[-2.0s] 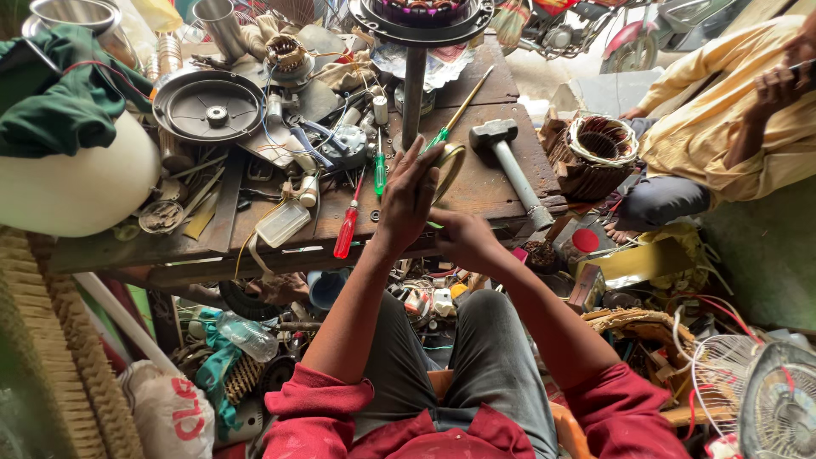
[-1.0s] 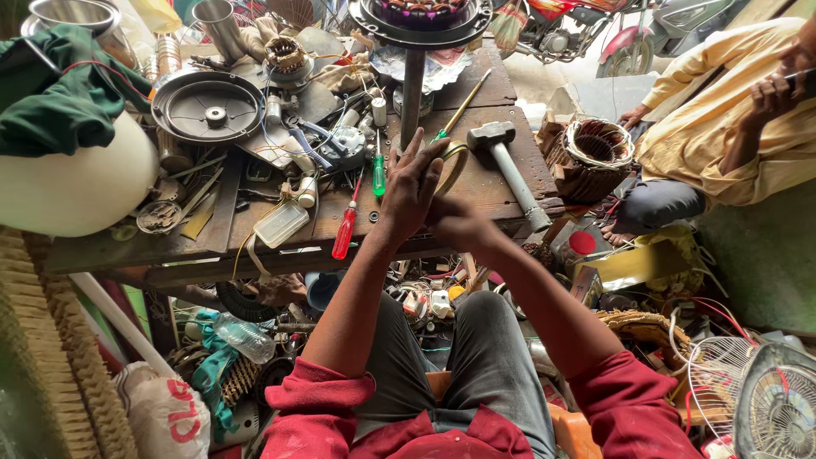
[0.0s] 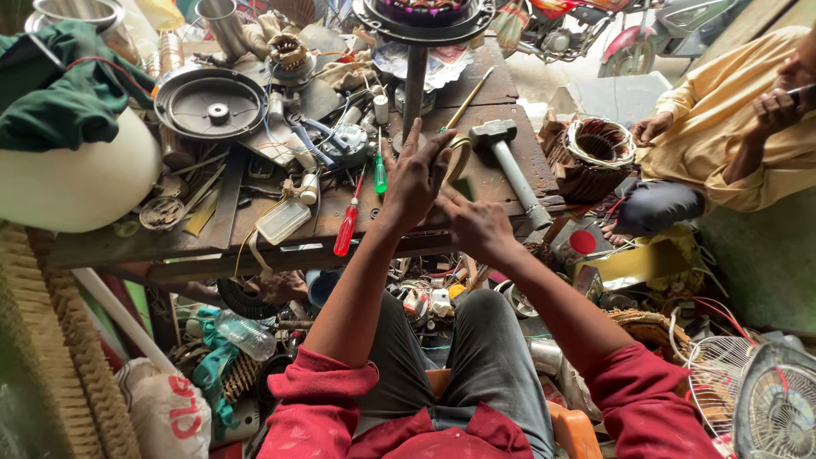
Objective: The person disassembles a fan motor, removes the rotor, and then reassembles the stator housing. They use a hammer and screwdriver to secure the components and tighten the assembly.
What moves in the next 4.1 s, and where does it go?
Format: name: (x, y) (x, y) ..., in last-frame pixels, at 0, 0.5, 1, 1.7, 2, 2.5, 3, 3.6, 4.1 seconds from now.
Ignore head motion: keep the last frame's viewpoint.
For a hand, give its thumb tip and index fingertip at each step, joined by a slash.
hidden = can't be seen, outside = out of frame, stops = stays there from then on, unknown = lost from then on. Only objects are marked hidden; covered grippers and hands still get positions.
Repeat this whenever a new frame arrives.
metal rotor ring: (450, 166) (450, 169) (454, 165) (451, 163) (450, 168) (450, 161) (455, 161) (440, 173) (431, 164)
green sandpaper piece: (460, 190) (443, 207) (439, 214) (454, 195) (436, 219) (464, 182) (457, 197) (497, 163) (468, 171)
left hand: (450, 152)/(453, 131) (451, 152)/(454, 129) (453, 159)/(456, 136) (448, 154)/(450, 131) (447, 152)/(451, 130) (447, 152)/(451, 131) (459, 145)/(461, 126) (434, 157)/(434, 137) (426, 150)/(419, 129)
right hand: (461, 222)/(437, 195) (443, 235)/(424, 212) (442, 223)/(421, 201) (454, 214)/(437, 193) (442, 234)/(437, 204) (455, 204)/(449, 191) (455, 218)/(436, 197) (492, 195)/(480, 171) (452, 192)/(458, 160)

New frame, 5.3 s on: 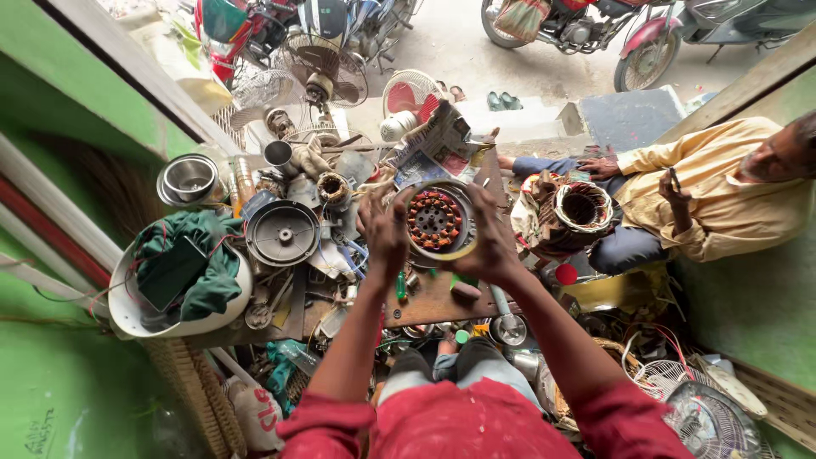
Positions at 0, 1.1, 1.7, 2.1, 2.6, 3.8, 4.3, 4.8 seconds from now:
left hand: (397, 203)/(410, 189) (395, 201)/(404, 195) (398, 208)/(389, 191) (395, 209)/(387, 199) (406, 212)/(392, 202) (394, 223)/(398, 233) (407, 218)/(395, 221) (409, 208)/(405, 204)
right hand: (437, 272)/(473, 184) (433, 266)/(459, 187) (441, 258)/(460, 193) (449, 219)/(462, 186) (453, 214)/(460, 189) (455, 226)/(457, 211) (454, 215)/(443, 209) (461, 203)/(452, 194)

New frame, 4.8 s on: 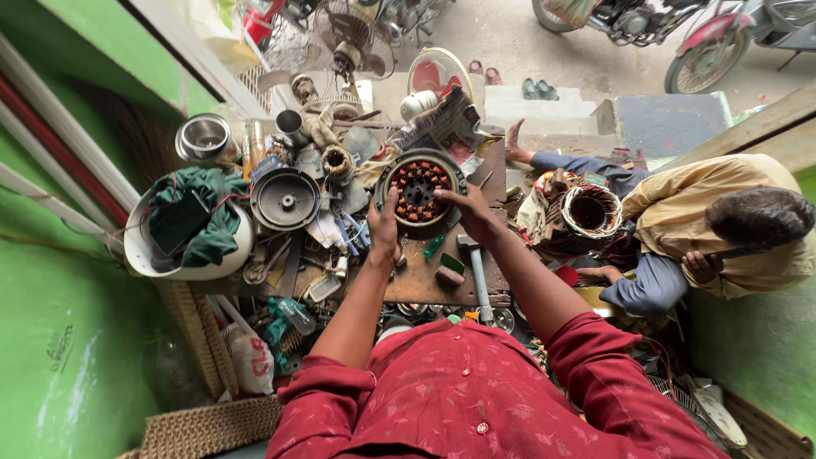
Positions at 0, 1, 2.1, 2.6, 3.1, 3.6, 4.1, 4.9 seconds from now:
metal rotor ring: (420, 191) (419, 213) (431, 215) stops
hammer with gray handle: (478, 273) (478, 273) (487, 255) (493, 257) (492, 249) (492, 231) (489, 254) (487, 245)
fan stator assembly with copper coils: (420, 193) (418, 214) (431, 215) (430, 215) (432, 214) (427, 216) stops
left hand: (392, 191)/(393, 187) (400, 212)/(382, 207) (453, 253)/(413, 186) (452, 253)/(412, 187) (451, 248)/(411, 184) (450, 251)/(406, 188) (391, 206)/(385, 201) (390, 211)/(388, 204)
right hand: (438, 193)/(435, 182) (439, 214)/(435, 208) (477, 254)/(493, 247) (480, 258)/(488, 248) (482, 249)/(488, 243) (481, 234)/(484, 231) (479, 259)/(488, 247) (479, 250)/(497, 225)

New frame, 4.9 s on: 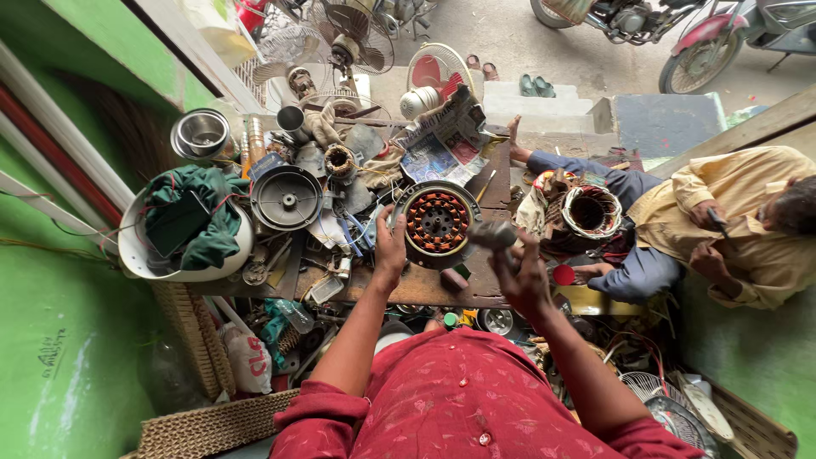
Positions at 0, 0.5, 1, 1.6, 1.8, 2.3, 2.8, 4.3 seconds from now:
hammer with gray handle: (502, 254) (492, 216) (528, 240) (491, 255) (488, 258) (493, 279) stops
left hand: (399, 216)/(396, 207) (403, 213)/(406, 197) (406, 236)/(383, 217) (423, 236)/(402, 215) (422, 232)/(405, 214) (414, 220)/(385, 204) (416, 228)/(385, 213) (438, 242)/(409, 215)
right hand: (492, 258)/(510, 232) (486, 224)/(509, 175) (519, 240)/(540, 223) (488, 261)/(491, 235) (483, 266)/(487, 242) (487, 252)/(494, 240) (464, 226)/(469, 202) (458, 209)/(469, 187)

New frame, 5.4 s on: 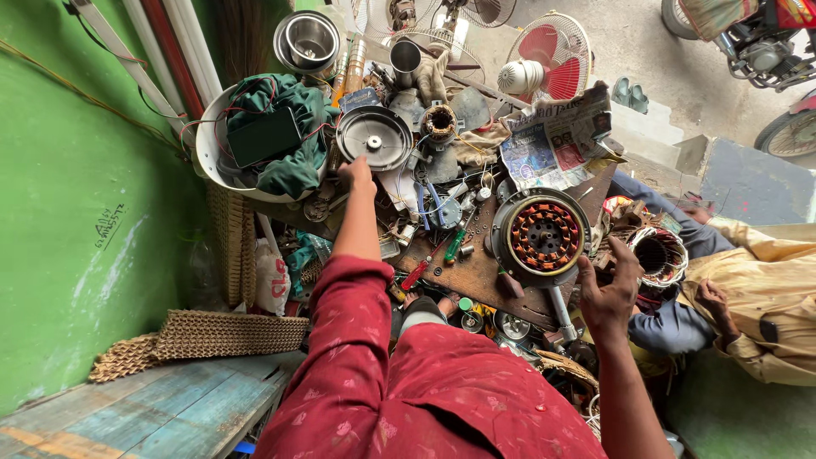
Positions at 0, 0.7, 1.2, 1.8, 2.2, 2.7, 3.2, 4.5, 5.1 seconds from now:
round dark metal motor cover: (375, 140) (605, 217) (657, 257) (660, 254) (667, 254) (676, 265) (680, 267) (687, 278) (689, 287)
bunch of flat paper packets: (398, 182) (398, 182) (385, 147) (346, 114) (361, 163) (384, 158) stops
left hand: (363, 146)/(345, 159) (525, 235)/(519, 202) (389, 172)/(379, 179) (341, 125)/(332, 120) (339, 148)/(343, 140) (405, 187)/(400, 168) (549, 256)/(544, 213) (550, 244)/(547, 232) (547, 242)/(542, 225)
right hand: (578, 258)/(611, 238) (630, 252)/(626, 247) (673, 296)/(678, 265) (677, 290)/(677, 256) (682, 292)/(683, 259) (688, 303)/(689, 276) (676, 302)/(674, 286) (672, 309)/(680, 293) (672, 315)/(680, 299)

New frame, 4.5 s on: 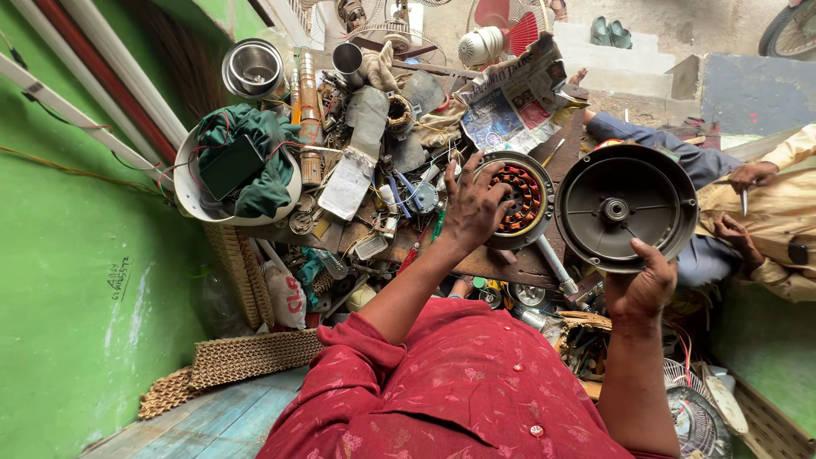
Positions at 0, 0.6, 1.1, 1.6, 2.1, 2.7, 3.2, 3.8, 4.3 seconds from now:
round dark metal motor cover: (626, 208) (628, 215) (595, 224) (543, 273) (516, 282) (633, 252) (631, 281) (671, 387) (601, 396)
left hand: (511, 205)/(506, 194) (512, 204)/(503, 188) (515, 226)/(505, 189) (498, 276)/(487, 251) (475, 284)/(460, 262) (583, 269)/(568, 199) (601, 266)/(593, 236) (655, 361)/(660, 342) (586, 370)/(588, 357)
right hand: (638, 241)/(645, 224) (640, 248)/(647, 230) (629, 249)/(643, 213) (615, 253)/(566, 229) (557, 305)/(538, 269) (678, 303)/(687, 234) (712, 395)/(703, 368) (516, 442)/(519, 451) (485, 453)/outside

